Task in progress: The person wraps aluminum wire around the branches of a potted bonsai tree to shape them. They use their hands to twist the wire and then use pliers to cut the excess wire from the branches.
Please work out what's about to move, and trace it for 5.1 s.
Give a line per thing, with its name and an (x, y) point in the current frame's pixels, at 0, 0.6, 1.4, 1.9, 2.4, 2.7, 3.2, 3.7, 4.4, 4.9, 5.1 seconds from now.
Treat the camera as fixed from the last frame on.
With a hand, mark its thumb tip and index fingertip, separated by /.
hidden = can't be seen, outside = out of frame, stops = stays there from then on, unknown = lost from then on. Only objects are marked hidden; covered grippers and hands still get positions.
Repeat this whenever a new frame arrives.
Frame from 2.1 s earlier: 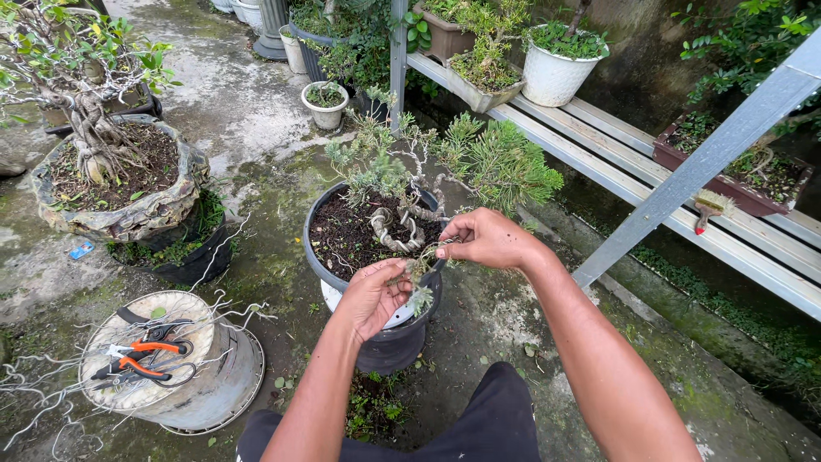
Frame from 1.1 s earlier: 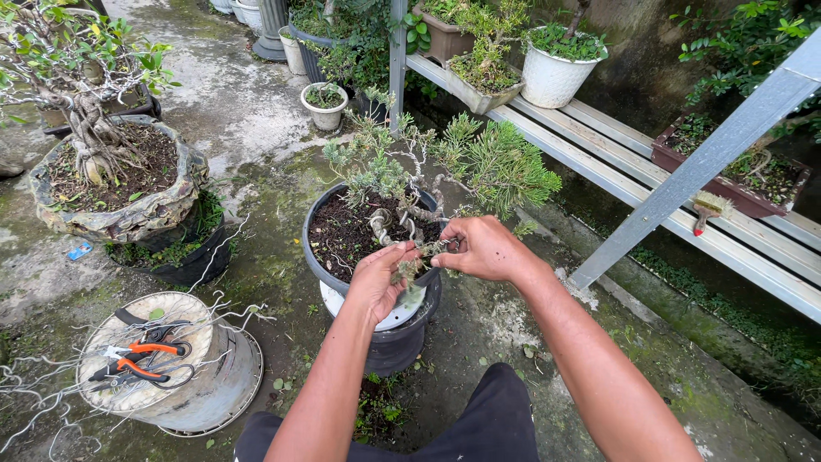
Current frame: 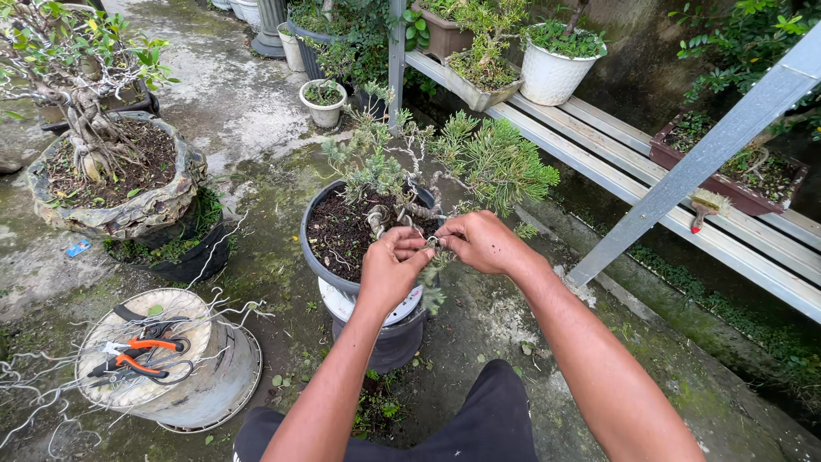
left hand: (430, 254)/(420, 235) (413, 251)/(413, 232) (458, 284)/(447, 274) (450, 281)/(445, 273) (407, 256)/(409, 252) (375, 223)/(398, 235) (426, 257)/(421, 253) (423, 237)/(424, 245) (426, 248)/(422, 244) (437, 242)/(434, 246) (432, 247)/(430, 250)
right hand: (444, 237)/(442, 249) (444, 237)/(439, 249) (441, 240)/(435, 243) (443, 239)/(435, 244) (441, 241)/(436, 247) (441, 245)/(435, 250) (443, 240)/(435, 244) (443, 244)/(438, 249) (440, 254)/(439, 238) (454, 264)/(444, 232) (452, 261)/(443, 234)

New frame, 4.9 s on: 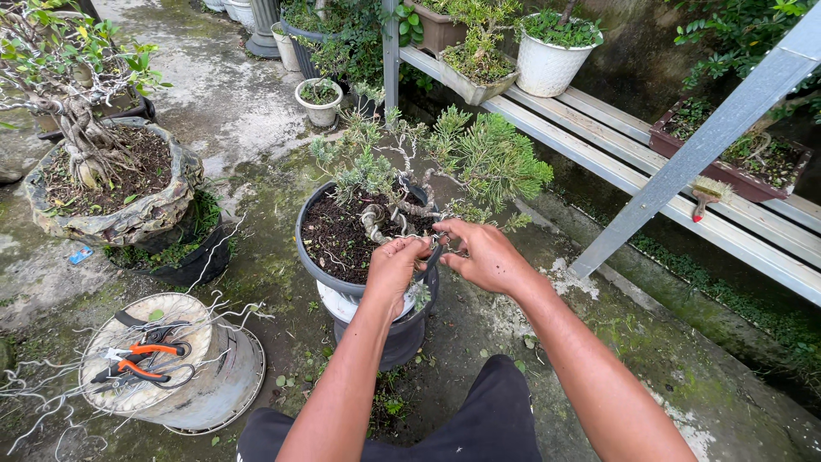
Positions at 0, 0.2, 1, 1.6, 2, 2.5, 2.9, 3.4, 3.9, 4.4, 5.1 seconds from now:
black bonsai scissors: (160, 364) (160, 364) (160, 364) (160, 364) (160, 364) (160, 364) (160, 364) (160, 364) (160, 364) (160, 364) (133, 390)
piece of aluminum wire: (431, 240) (431, 241) (420, 242) (408, 238) (424, 239) stops
left hand: (432, 239)/(430, 243) (427, 244)/(426, 247) (414, 254)/(413, 252) (390, 232)/(397, 244) (334, 278)/(347, 285) (166, 383)/(173, 395) (172, 375)/(152, 393) (163, 398)/(184, 402) (180, 387)/(168, 397) (161, 388)/(168, 396) (117, 376)/(102, 389)
right hand: (449, 261)/(438, 229) (447, 259)/(437, 231) (442, 253)/(435, 233) (465, 234)/(452, 233) (439, 379)/(432, 377) (425, 407)/(422, 409) (440, 415)/(437, 420) (391, 324)/(390, 317) (418, 398)/(419, 397) (418, 409)/(421, 408) (414, 426)/(417, 425)

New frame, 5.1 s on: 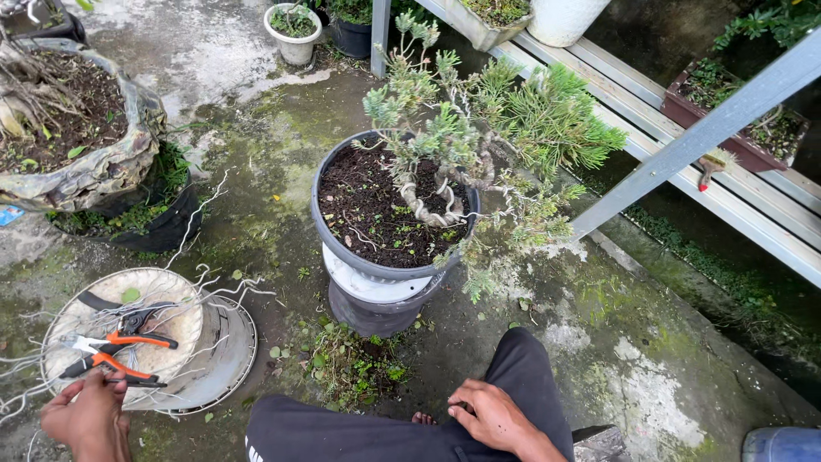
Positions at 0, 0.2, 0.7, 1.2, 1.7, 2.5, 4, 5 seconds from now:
black bonsai scissors: (118, 380) (88, 388) (407, 344) (487, 357) (510, 304) (500, 275) (539, 321) (548, 293)
piece of aluminum wire: (477, 216) (477, 216) (477, 216) (477, 216) (473, 225) (461, 217) (485, 208) (512, 238)
left hand: (96, 367)/(80, 384) (76, 377)/(56, 393) (418, 383)/(395, 379) (492, 381)/(485, 386) (475, 232)/(472, 240) (461, 233)/(458, 240) (490, 237)/(490, 200) (523, 258)/(522, 251)
right hand: (451, 409)/(451, 406) (450, 409)/(447, 405) (438, 398)/(434, 369) (505, 401)/(498, 395) (508, 331)/(514, 343) (500, 293)/(503, 313) (528, 352)/(540, 349) (546, 316)/(565, 321)

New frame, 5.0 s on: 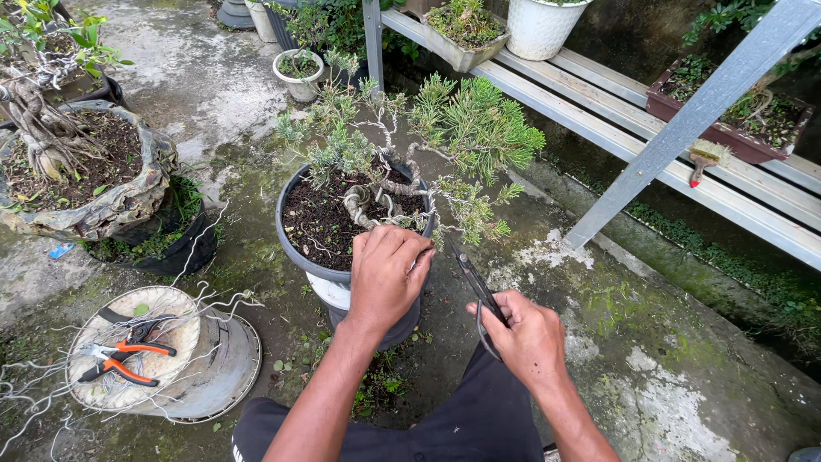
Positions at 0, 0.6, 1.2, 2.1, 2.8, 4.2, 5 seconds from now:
black bonsai scissors: (477, 287) (474, 282) (492, 294) (495, 301) (537, 227) (429, 182) (429, 188)
piece of aluminum wire: (435, 236) (436, 236) (438, 229) (425, 226) (409, 218) (415, 240) (417, 234)
left hand: (432, 252)/(430, 245) (431, 252)/(430, 247) (438, 251)/(428, 239) (406, 228)/(407, 235) (395, 213)/(397, 216) (419, 261)/(422, 266) (421, 256)/(419, 254)
right hand: (474, 308)/(495, 313) (472, 309)/(496, 312) (483, 316)/(490, 315) (486, 323)/(495, 328) (521, 261)/(531, 252) (420, 212)/(438, 199) (425, 215)/(436, 206)

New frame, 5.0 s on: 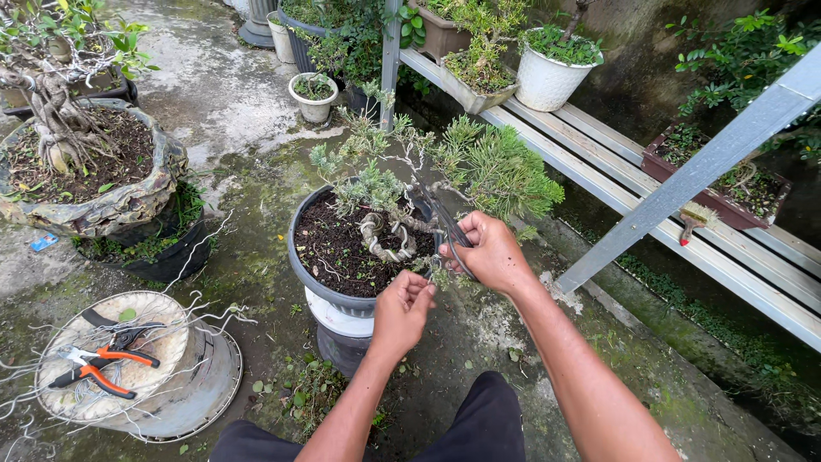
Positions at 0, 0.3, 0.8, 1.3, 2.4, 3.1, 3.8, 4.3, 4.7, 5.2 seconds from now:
black bonsai scissors: (446, 223) (446, 223) (453, 218) (453, 216) (455, 217) (456, 216) (459, 215) (480, 210) (390, 232) (478, 209)
piece of aluminum wire: (431, 267) (421, 257) (418, 251) (433, 250) (426, 264) (417, 250) (431, 242) (440, 239) stops
left hand: (430, 288)/(428, 287) (404, 261)/(401, 259) (395, 241)/(383, 235) (425, 249)/(411, 240) (407, 287)/(408, 282) (390, 240)/(380, 238) (415, 233)/(399, 228) (433, 251)/(432, 237) (438, 254)/(436, 243) (435, 256)/(441, 237)
right hand: (440, 250)/(452, 241) (436, 250)/(448, 241) (442, 248)/(453, 239) (440, 243)/(453, 235) (440, 250)/(451, 241) (441, 248)/(452, 238) (445, 244)/(459, 238) (460, 223)/(475, 216) (416, 244)/(426, 233) (477, 237)/(485, 232)

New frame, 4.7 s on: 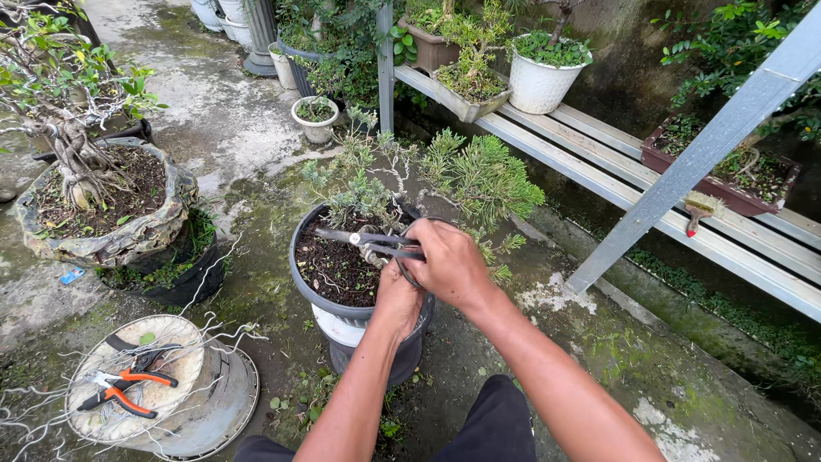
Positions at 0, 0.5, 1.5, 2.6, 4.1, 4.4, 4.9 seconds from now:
black bonsai scissors: (378, 243) (461, 215) (486, 271) (426, 215) (434, 224) stops
piece of aluminum wire: (433, 248) (435, 251) (451, 258) (439, 255) (415, 240) (417, 240) (426, 239)
left hand: (432, 261)/(429, 251) (428, 263)/(432, 245) (441, 281)/(444, 261) (456, 274)/(464, 267) (390, 231)/(382, 229) (394, 230)/(383, 229) (414, 229)/(397, 221)
right hand: (405, 253)/(412, 241) (462, 241)/(469, 236) (468, 287)/(478, 287) (443, 236)/(438, 226) (443, 244)/(446, 230) (444, 249)/(448, 235) (438, 252)/(446, 237)

